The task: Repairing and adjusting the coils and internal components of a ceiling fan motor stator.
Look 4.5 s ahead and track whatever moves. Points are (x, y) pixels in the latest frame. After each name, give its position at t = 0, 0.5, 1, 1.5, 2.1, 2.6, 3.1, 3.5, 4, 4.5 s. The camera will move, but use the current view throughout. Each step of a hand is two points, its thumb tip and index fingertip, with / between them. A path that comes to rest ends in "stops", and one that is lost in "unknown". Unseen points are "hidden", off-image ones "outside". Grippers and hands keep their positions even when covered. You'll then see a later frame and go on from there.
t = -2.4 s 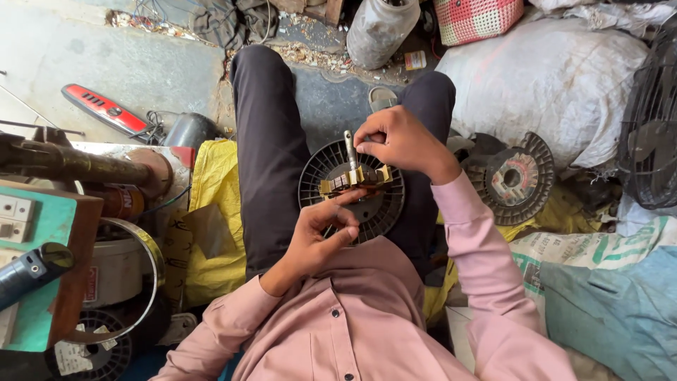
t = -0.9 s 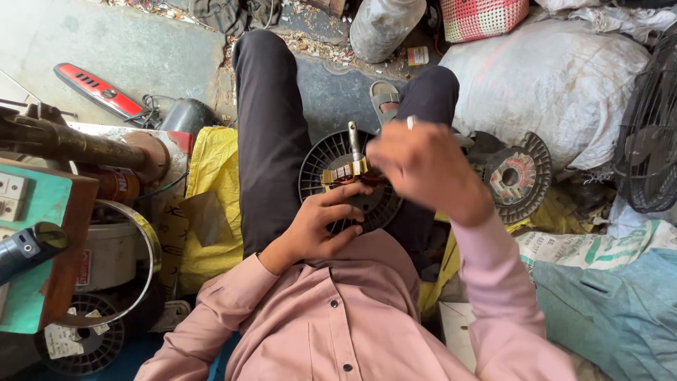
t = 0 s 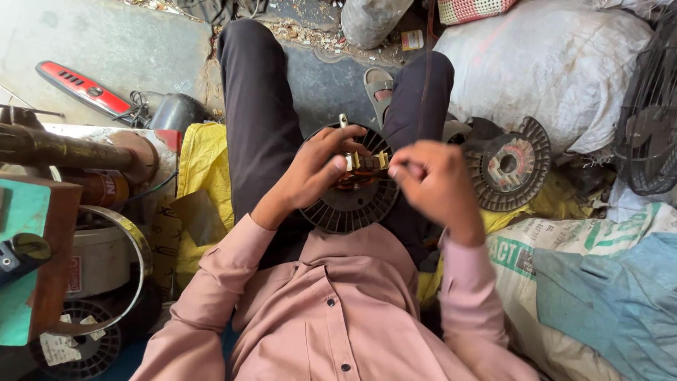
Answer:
thin copper wire: (390, 167) (364, 206) (352, 133) (385, 148) (367, 214) (352, 128) (394, 133) (369, 209) (367, 166) (366, 130)
left hand: (345, 159)/(360, 127) (339, 220)/(330, 213) (326, 213)/(336, 212) (341, 159)/(357, 130) (336, 235)/(324, 228) (348, 224)/(347, 219) (344, 172)/(358, 131) (326, 149)/(342, 128) (343, 243)/(347, 232) (349, 206)/(346, 189)
right hand: (392, 167)/(394, 165) (367, 209)/(368, 203) (352, 133)/(356, 123) (384, 149)/(389, 146) (373, 215)/(373, 213) (350, 129)/(354, 122) (389, 134)/(396, 131) (368, 214)/(372, 207) (366, 154)/(361, 157) (365, 133)/(369, 127)

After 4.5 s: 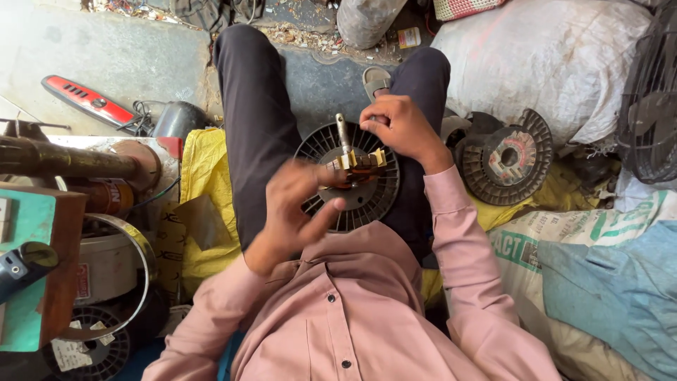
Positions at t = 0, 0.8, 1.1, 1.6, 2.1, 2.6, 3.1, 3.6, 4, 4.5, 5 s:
thin copper wire: (362, 125) (361, 208) (359, 174) (357, 113) (354, 104) (398, 143) (362, 208) (353, 132) (358, 166) (365, 210) (370, 193)
left hand: (346, 200)/(343, 184) (324, 183)/(318, 176) (347, 237)/(348, 226) (342, 238)/(346, 225) (344, 208)/(341, 201) (328, 139)/(348, 118) (339, 218)/(328, 213) (343, 218)/(339, 221) (333, 165)/(340, 119) (317, 130)/(345, 124) (340, 231)/(342, 223)
right hand: (361, 128)/(364, 122) (362, 217)/(365, 204) (372, 176)/(368, 174) (354, 121)/(355, 116) (354, 109)/(355, 103) (395, 140)/(399, 139) (367, 217)/(365, 210) (352, 133)/(352, 126) (362, 120)/(372, 114) (368, 208)/(373, 204) (352, 158)/(362, 158)

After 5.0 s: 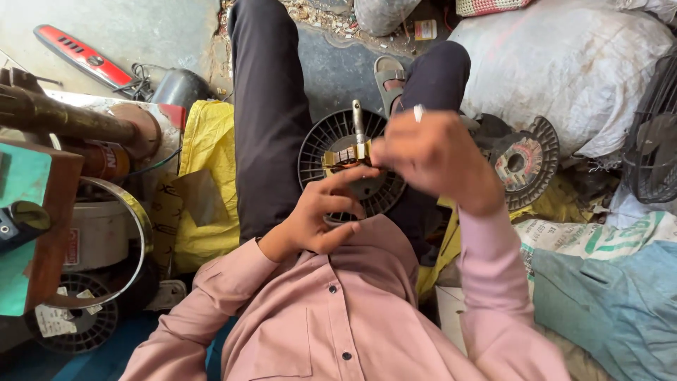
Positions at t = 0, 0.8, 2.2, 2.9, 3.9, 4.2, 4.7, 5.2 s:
thin copper wire: (387, 190) (397, 163) (392, 118) (410, 132) (369, 198) (370, 162) (371, 114) (403, 141)
left hand: (354, 225)/(356, 217) (344, 132)/(365, 109) (351, 148)/(370, 118) (342, 137)/(359, 112) (343, 211)/(338, 205) (343, 227)/(350, 221) (319, 186)/(330, 186) (355, 142)/(377, 116)
right hand: (376, 152)/(386, 154) (395, 162)/(403, 163) (390, 121)/(393, 113) (414, 134)/(419, 132) (367, 200)/(371, 194) (358, 140)/(364, 136) (368, 116)/(376, 110) (400, 142)/(408, 138)

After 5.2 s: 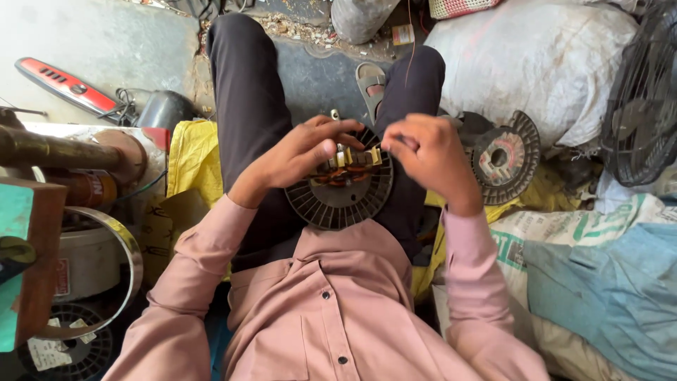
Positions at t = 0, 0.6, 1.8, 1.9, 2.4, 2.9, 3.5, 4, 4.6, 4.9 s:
thin copper wire: (385, 144) (359, 201) (363, 188) (356, 194) (351, 165) (351, 112) (377, 164) (361, 200) (350, 123) (369, 119)
left hand: (337, 148)/(358, 121) (338, 236)/(344, 221) (307, 117)/(338, 112) (305, 120)/(323, 115) (335, 235)/(343, 222) (311, 178)/(310, 148) (315, 147)/(344, 119) (340, 244)/(330, 217) (344, 199)/(338, 193) (336, 161)/(352, 124)
right hand: (382, 145)/(389, 140) (369, 205)/(362, 201) (367, 185)/(370, 181) (358, 196)/(362, 191) (359, 168)/(359, 170) (351, 113)/(352, 103) (377, 162)/(381, 157) (360, 204)/(363, 197) (348, 125)/(352, 115) (368, 121)/(374, 113)

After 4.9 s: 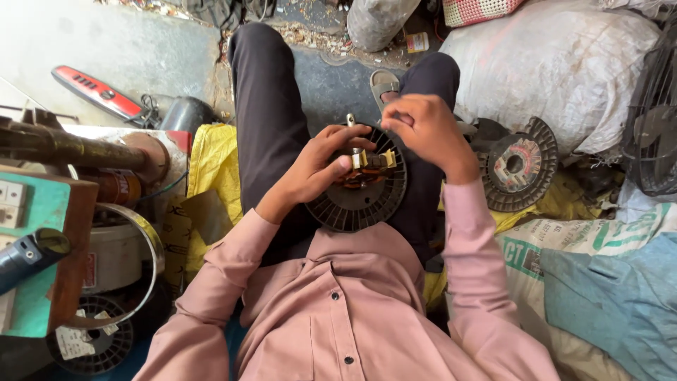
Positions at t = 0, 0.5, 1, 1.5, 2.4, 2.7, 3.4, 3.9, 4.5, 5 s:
thin copper wire: (383, 123) (378, 197) (378, 159) (377, 123) (381, 206) (389, 177) (403, 125) (368, 207) (360, 121) (392, 114)
left hand: (350, 163)/(366, 127) (336, 141)/(342, 120) (370, 248)/(375, 224) (348, 181)/(351, 152) (349, 211)/(351, 191) (358, 239)/(370, 224) (347, 160)/(364, 127) (326, 178)/(335, 158) (348, 219)/(354, 215) (335, 160)/(340, 141)
right hand: (382, 124)/(387, 116) (378, 202)/(382, 193) (383, 161)/(386, 168) (377, 125)/(377, 119) (383, 211)/(385, 204) (373, 147)/(381, 152) (402, 123)/(407, 122) (372, 213)/(372, 205) (360, 124)/(363, 117) (388, 114)/(393, 108)

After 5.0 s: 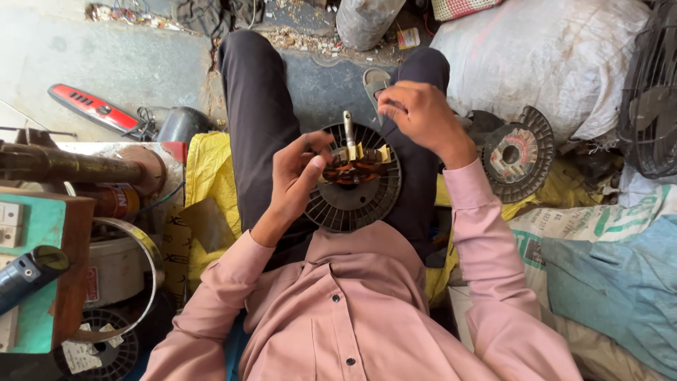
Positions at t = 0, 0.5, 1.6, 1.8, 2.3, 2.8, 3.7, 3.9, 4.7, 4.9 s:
fan motor stator with steel shaft: (354, 160) (348, 164) (346, 157) (347, 162) (349, 162) (351, 162) (345, 164) (345, 162) (339, 164) (338, 164)
thin copper wire: (380, 108) (379, 113) (363, 206) (361, 178) (357, 122) (391, 138) (353, 125) (345, 122) (355, 207) (359, 208)
left hand: (324, 157)/(329, 139) (348, 180)/(337, 149) (357, 233)/(348, 218) (351, 237)/(353, 228) (314, 207)/(329, 207) (327, 139)/(346, 108) (347, 230)/(351, 222) (337, 208)/(335, 195) (315, 178)/(312, 158) (343, 238)/(343, 228)
right hand: (376, 108)/(381, 102) (377, 111)/(384, 108) (372, 211)/(367, 206) (356, 156)/(366, 156) (357, 125)/(358, 119) (385, 137)/(393, 136) (343, 129)/(342, 126) (345, 125)/(344, 119) (358, 212)/(359, 202) (365, 206)/(365, 203)

